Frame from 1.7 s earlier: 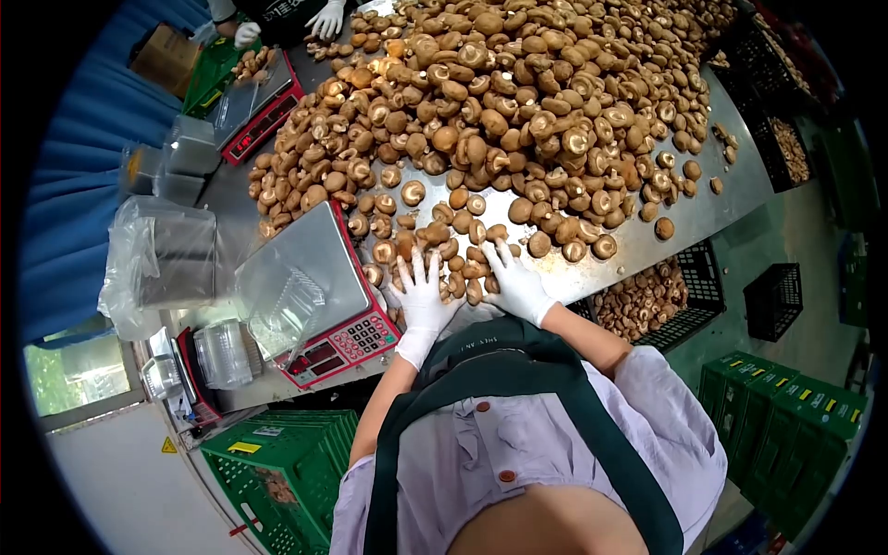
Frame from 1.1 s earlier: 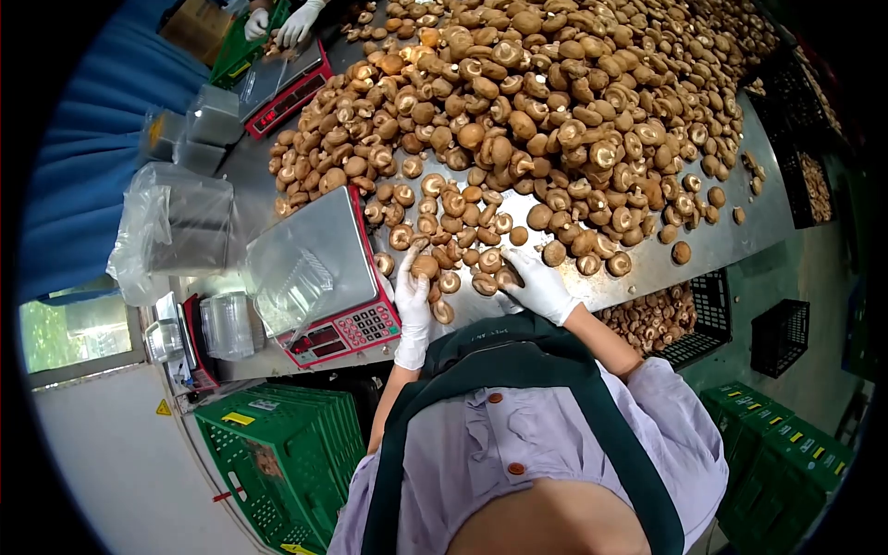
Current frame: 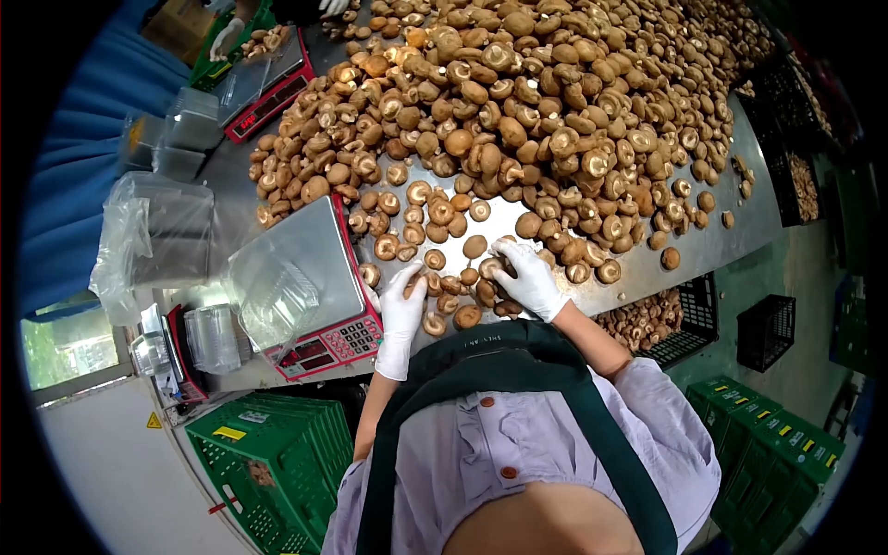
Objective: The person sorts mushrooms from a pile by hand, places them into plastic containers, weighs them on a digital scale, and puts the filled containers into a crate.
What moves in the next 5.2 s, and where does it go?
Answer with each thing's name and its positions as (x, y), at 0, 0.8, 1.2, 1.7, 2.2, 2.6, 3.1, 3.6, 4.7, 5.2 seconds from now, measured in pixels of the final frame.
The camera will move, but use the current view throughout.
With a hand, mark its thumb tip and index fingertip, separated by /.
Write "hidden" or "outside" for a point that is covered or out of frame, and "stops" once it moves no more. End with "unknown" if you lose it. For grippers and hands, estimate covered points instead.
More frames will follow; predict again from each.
brown mushroom: (412, 287) (296, 283) stops
double handful of mushrooms: hidden hidden (453, 292) (456, 287) (458, 294) (468, 290) (453, 288) (501, 289) hidden hidden
left hand: (421, 280)/(417, 265) (292, 290)/(279, 276) (448, 327)/(407, 285) (446, 307)/(416, 247) (446, 331)/(429, 262) (447, 328)/(434, 257) (447, 304)/(445, 253) (494, 307)/(499, 253) (415, 197)/(396, 178) (456, 279)/(440, 243)
right hand: (496, 271)/(496, 248) (422, 274)/(415, 249) (471, 262)/(469, 233) (447, 267)/(447, 242) (477, 311)/(478, 261) (508, 320)/(507, 262) (466, 314)/(458, 245) (511, 322)/(517, 248) (555, 295)/(560, 269) (467, 281)/(459, 240)

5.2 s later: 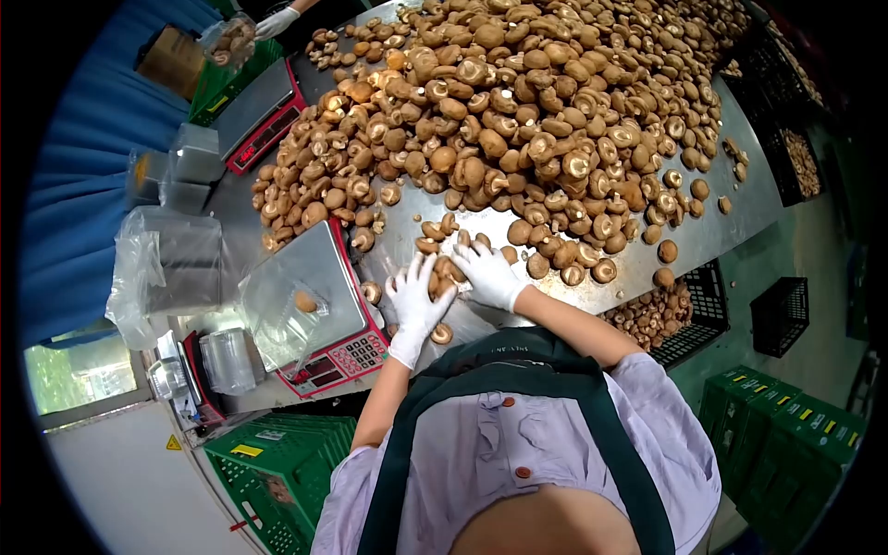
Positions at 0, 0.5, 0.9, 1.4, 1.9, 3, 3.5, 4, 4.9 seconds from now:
double handful of mushrooms: (444, 264) (456, 287) (445, 283) (443, 282) (480, 296) (561, 259) hidden hidden hidden
left hand: (452, 290)/(434, 257) (451, 344)/(412, 294) (448, 322)/(416, 269) (452, 304)/(417, 249) (487, 302)/(474, 263) (547, 282)/(563, 235) (493, 287)/(480, 251) (509, 273)/(502, 225) (542, 222)/(538, 174)
right hand: (464, 292)/(452, 253) (510, 322)/(504, 266) (476, 294)/(476, 234) (458, 288)/(445, 252) (496, 302)/(482, 261) (570, 280)/(587, 245) (503, 279)/(498, 247) (554, 293)/(585, 249) (544, 269)/(565, 239)

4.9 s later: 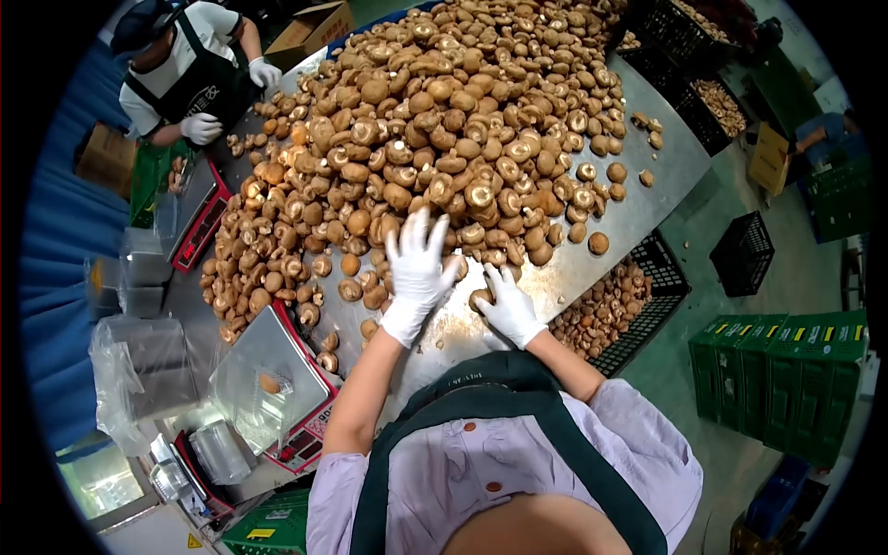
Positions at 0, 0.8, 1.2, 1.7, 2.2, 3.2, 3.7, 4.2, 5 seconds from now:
left hand: (458, 258)/(441, 216) (404, 209)/(392, 169) (343, 181)/(322, 158) (343, 246)/(319, 220) (346, 321)/(332, 309) (376, 343)/(343, 323) (358, 314)/(321, 297) (378, 301)/(347, 268) (399, 304)/(376, 274)
right hand: (476, 300)/(490, 265) (405, 180)/(429, 139) (355, 168)/(371, 125) (339, 242)/(340, 208) (354, 308)/(343, 287) (439, 312)/(434, 305) (407, 275)/(404, 233) (397, 323)/(387, 285) (430, 259)/(428, 231)

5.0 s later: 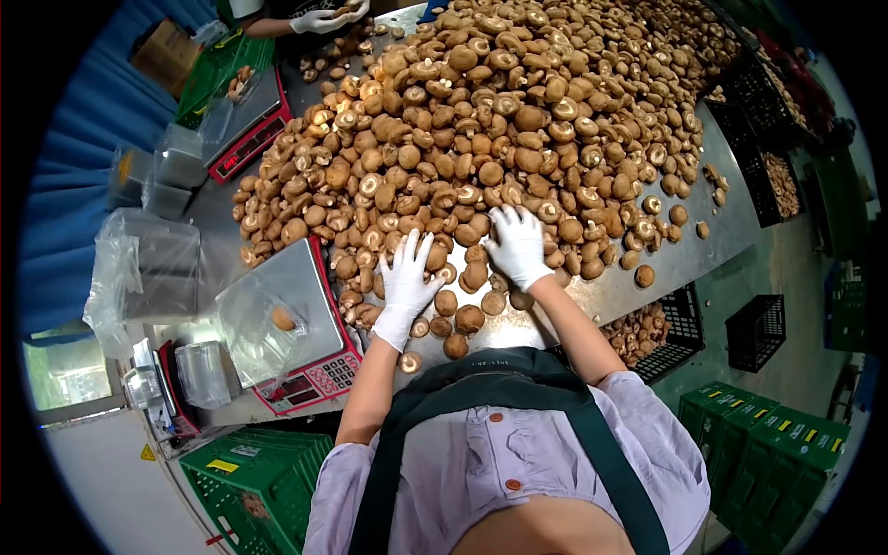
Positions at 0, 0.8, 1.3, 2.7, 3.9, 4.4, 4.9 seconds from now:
left hand: (444, 275)/(430, 239) (471, 310)/(468, 273) (431, 299)/(418, 264) (425, 290)/(458, 286) (415, 286)/(445, 286) (413, 284)/(451, 268) (431, 289)/(463, 283)
right hand: (489, 240)/(496, 212) (520, 273)/(519, 262) (489, 251)/(491, 234) (487, 261)/(492, 253) (504, 270)/(504, 253) (486, 282)/(495, 251) (529, 268)/(521, 247)

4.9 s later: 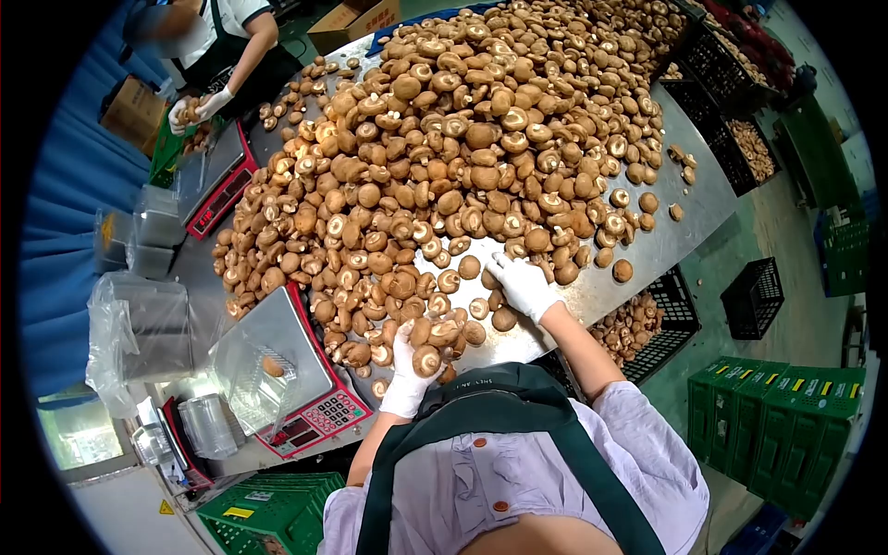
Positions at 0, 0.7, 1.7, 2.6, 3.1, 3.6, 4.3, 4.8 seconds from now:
handful of mushrooms: (431, 344) (439, 351) (274, 365) (264, 385) stops
left hand: (406, 320)/(437, 309) (414, 326)/(446, 317) (240, 361)/(254, 331) (412, 329)/(404, 313) (473, 330)/(467, 304) (432, 315)/(460, 316) (442, 318)/(472, 308) (448, 320)/(478, 310)
right hand: (501, 284)/(490, 265) (492, 290)/(489, 279) (482, 276)/(482, 263) (542, 299)/(518, 285) (497, 336)/(503, 306) (520, 298)/(512, 282) (533, 301)/(541, 289) (502, 342)/(505, 315)

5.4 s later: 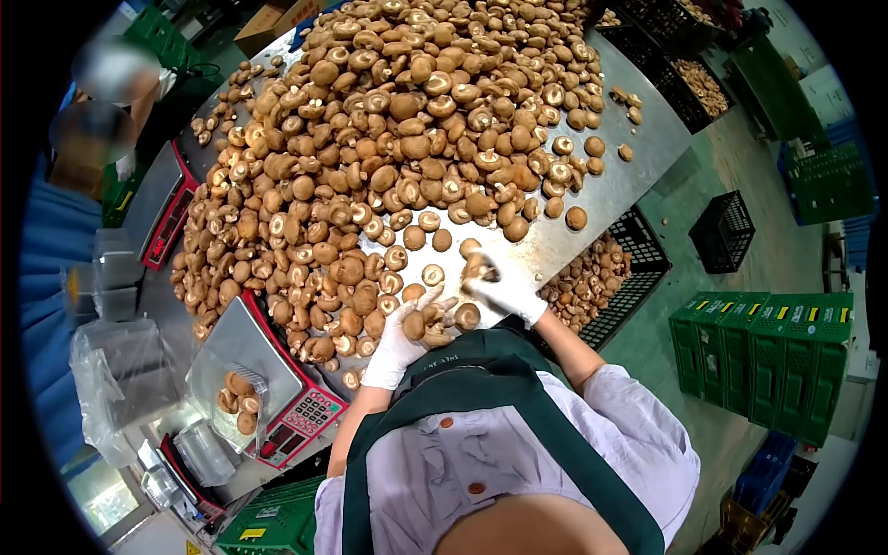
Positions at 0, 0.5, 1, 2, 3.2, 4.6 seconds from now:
handful of mushrooms: (429, 322) (422, 322) (415, 317) (401, 315) (224, 416) (232, 389)
left hand: (409, 299)/(441, 287) (392, 308)/(430, 289) (391, 308)/(414, 283) (382, 301)/(405, 282) (229, 414)/(204, 404) (238, 392)/(211, 382)
right hand: (464, 286)/(471, 250) (457, 217)/(469, 183) (455, 221)/(460, 212) (417, 251)/(415, 222) (461, 327)/(448, 307) (465, 198)/(465, 185)

